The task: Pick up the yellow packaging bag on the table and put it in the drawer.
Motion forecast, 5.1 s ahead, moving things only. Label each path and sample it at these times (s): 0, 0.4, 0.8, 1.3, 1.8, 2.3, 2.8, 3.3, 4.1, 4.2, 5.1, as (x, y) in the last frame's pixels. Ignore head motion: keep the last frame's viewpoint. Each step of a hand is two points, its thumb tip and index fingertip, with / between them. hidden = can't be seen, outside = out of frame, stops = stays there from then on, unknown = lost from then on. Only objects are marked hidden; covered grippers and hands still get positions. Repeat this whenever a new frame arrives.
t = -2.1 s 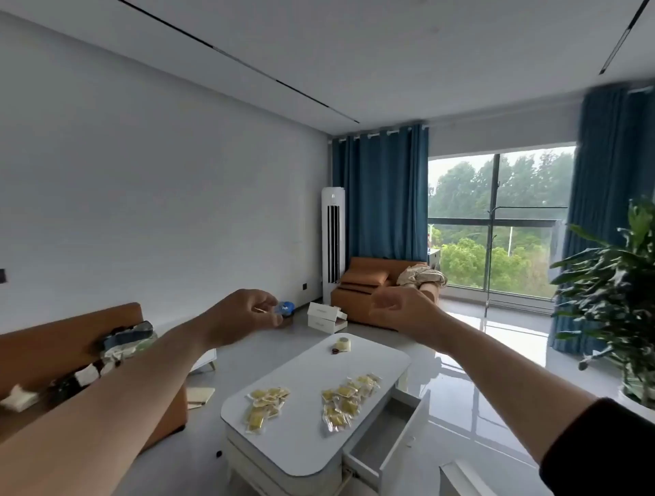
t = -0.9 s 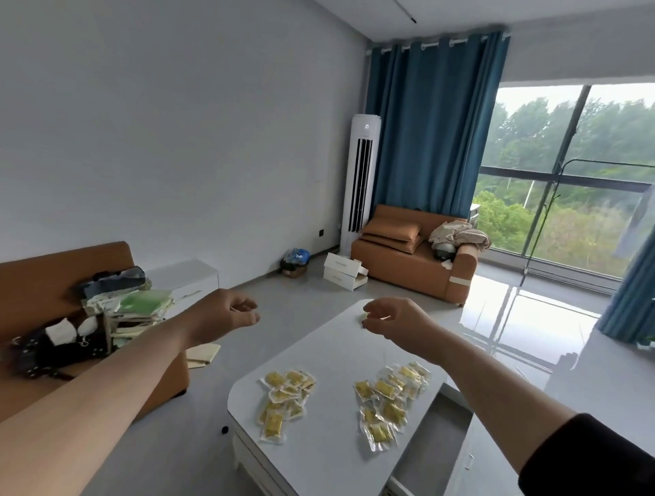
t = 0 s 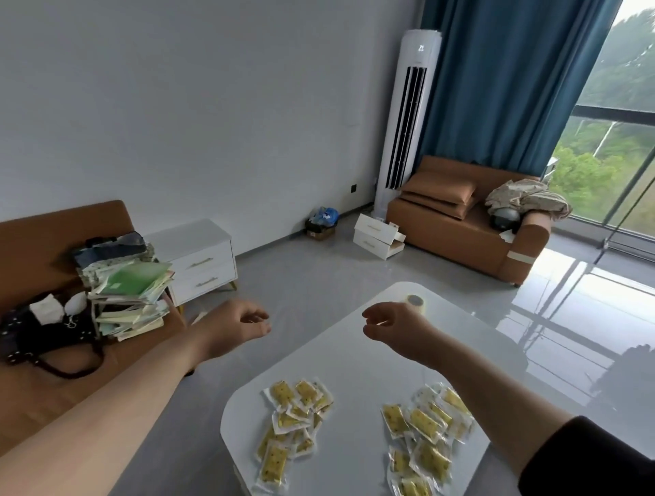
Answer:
yellow patterned packet bunch: (281, 393) (281, 393) (281, 393) (281, 393) (279, 391) (276, 392) (311, 396) (320, 388) (269, 384) (265, 386) (265, 373)
yellow patterned packet bunch: (307, 393) (307, 393) (307, 393) (307, 393) (300, 390) (319, 375) (344, 382) (354, 387) (320, 397) (319, 395) (314, 374)
left hand: (272, 327)/(271, 317) (271, 314)/(272, 311) (278, 361)/(274, 368) (290, 384)/(266, 394) (284, 393)/(266, 387) (281, 392)/(271, 386) (315, 392)/(303, 396) (322, 392)/(307, 385) (273, 388)/(268, 383) (270, 389)/(264, 385) (268, 375)/(264, 370)
right hand: (364, 326)/(361, 315) (330, 323)/(331, 318) (317, 362)/(317, 358) (314, 382)/(316, 378) (299, 393)/(312, 385) (322, 375)/(323, 373) (345, 385)/(347, 383) (356, 389)/(357, 387) (325, 402)/(323, 398) (325, 400)/(324, 397) (315, 377)/(314, 372)

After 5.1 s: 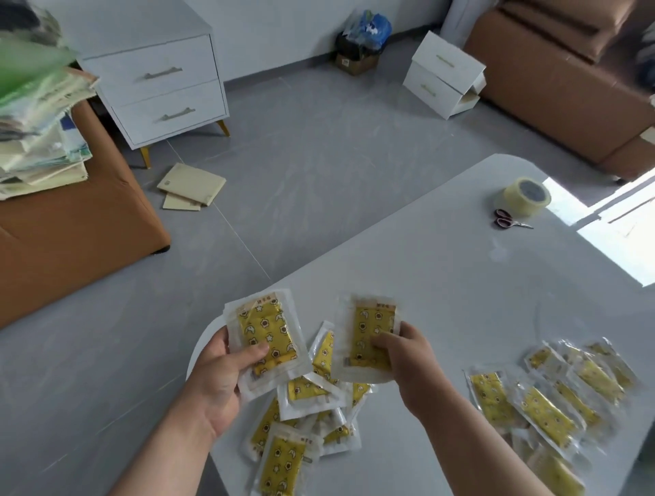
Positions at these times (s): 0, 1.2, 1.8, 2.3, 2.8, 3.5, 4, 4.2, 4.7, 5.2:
yellow patterned packet bunch: (372, 334) hidden hidden hidden hidden hidden hidden hidden hidden outside

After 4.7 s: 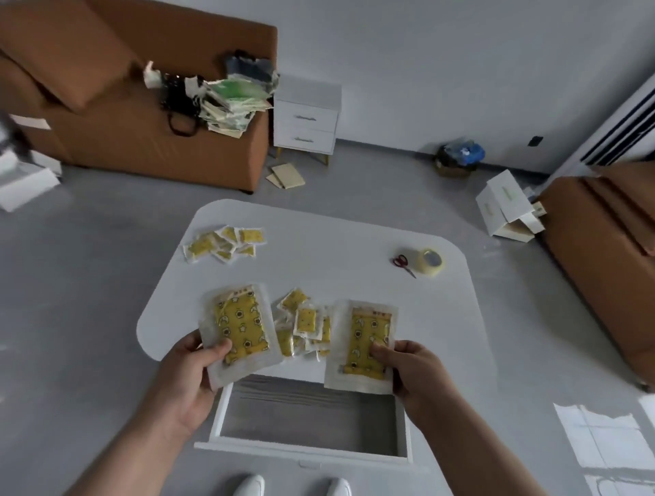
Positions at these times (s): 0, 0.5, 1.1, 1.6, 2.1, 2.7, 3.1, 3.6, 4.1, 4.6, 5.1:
yellow patterned packet bunch: (242, 327) (251, 354) (254, 405) (252, 399) (250, 390) (253, 389) (253, 388) (251, 384) (250, 382) (251, 388) (251, 390)
yellow patterned packet bunch: (367, 345) (369, 386) (319, 413) (289, 404) (281, 393) (280, 393) (279, 394) (278, 393) stops
left hand: (232, 344)/(238, 325) (247, 375)/(244, 350) (246, 418)/(250, 407) (246, 406)/(239, 403) (239, 432)/(232, 429) (241, 393)/(246, 366) (240, 420)/(251, 395) (235, 408)/(256, 396) (241, 413)/(250, 395) (242, 412)/(243, 384) (247, 414)/(243, 385)
right hand: (367, 353)/(380, 355) (365, 392)/(378, 393) (320, 420)/(318, 417) (294, 408)/(293, 403) (284, 394)/(285, 391) (282, 394)/(281, 392) (282, 398)/(290, 383) (280, 420)/(281, 397) (274, 414)/(277, 394) (276, 405)/(282, 385) (276, 407)/(281, 384)

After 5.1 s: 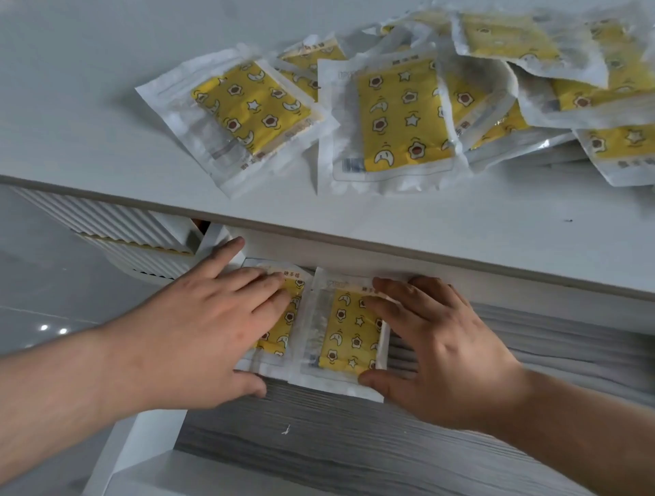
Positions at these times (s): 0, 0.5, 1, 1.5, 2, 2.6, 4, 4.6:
yellow patterned packet bunch: (280, 317) (265, 309) (265, 309) (265, 309) hidden hidden hidden hidden
left hand: (265, 389)/(258, 301) (220, 348)/(221, 294) unknown
right hand: (362, 378)/(373, 308) (384, 423)/(395, 348) unknown

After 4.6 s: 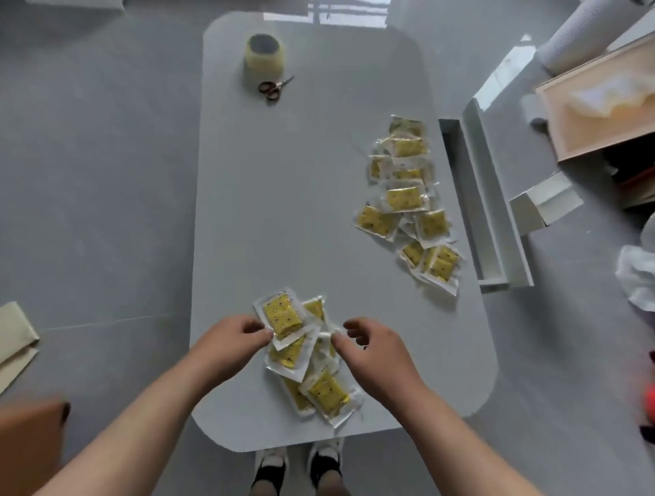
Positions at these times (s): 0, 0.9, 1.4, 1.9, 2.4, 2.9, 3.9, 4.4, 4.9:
yellow patterned packet bunch: (283, 315) (273, 309) (240, 325) (261, 357) (288, 395) (302, 392) (295, 377) (373, 389) outside
yellow patterned packet bunch: (289, 352) (289, 352) (295, 342) (352, 392) (335, 402) (340, 401) (348, 399) (471, 439) outside
left hand: (272, 330)/(271, 332) (282, 305)/(255, 295) (246, 321)/(238, 316) (265, 358)/(262, 349) (292, 391)/(285, 387) (304, 392)/(288, 384) (301, 380)/(294, 372) unknown
right hand: (332, 333)/(342, 319) (286, 342)/(319, 330) (296, 339)/(306, 327) (353, 392)/(350, 386) (335, 395)/(338, 388) (340, 396)/(345, 396) (352, 394)/(360, 386) unknown

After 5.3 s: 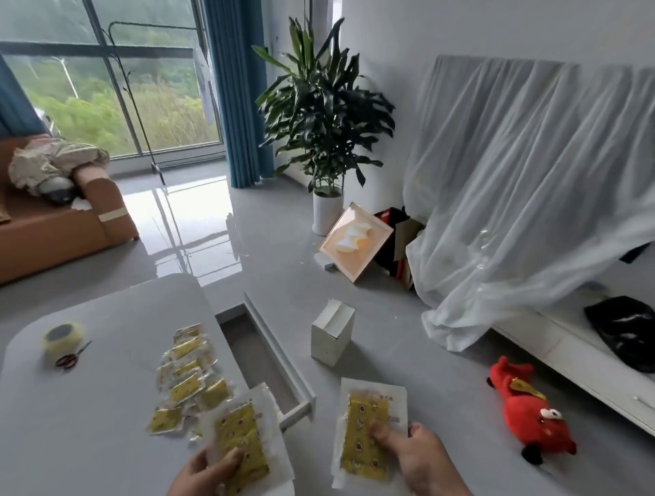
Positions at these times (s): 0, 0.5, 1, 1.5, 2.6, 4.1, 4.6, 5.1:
yellow patterned packet bunch: (242, 444) (327, 349) (341, 272) (328, 246) (261, 334) (265, 364) (252, 387) (250, 385)
yellow patterned packet bunch: (366, 436) (409, 333) (392, 256) (368, 224) (247, 262) (248, 333) (244, 360) (243, 364)
left hand: (261, 464)/(253, 446) (331, 356)/(332, 353) (345, 274)/(340, 274) (333, 247)/(331, 247) (264, 331)/(257, 333) (267, 361)/(262, 365) (252, 385)/(248, 390) (249, 382)/(252, 390)
right hand: (369, 435)/(369, 437) (409, 329)/(406, 330) (392, 252)/(390, 255) (366, 220)/(366, 224) (246, 259)/(245, 263) (246, 333)/(245, 335) (240, 359)/(241, 362) (241, 360)/(241, 364)

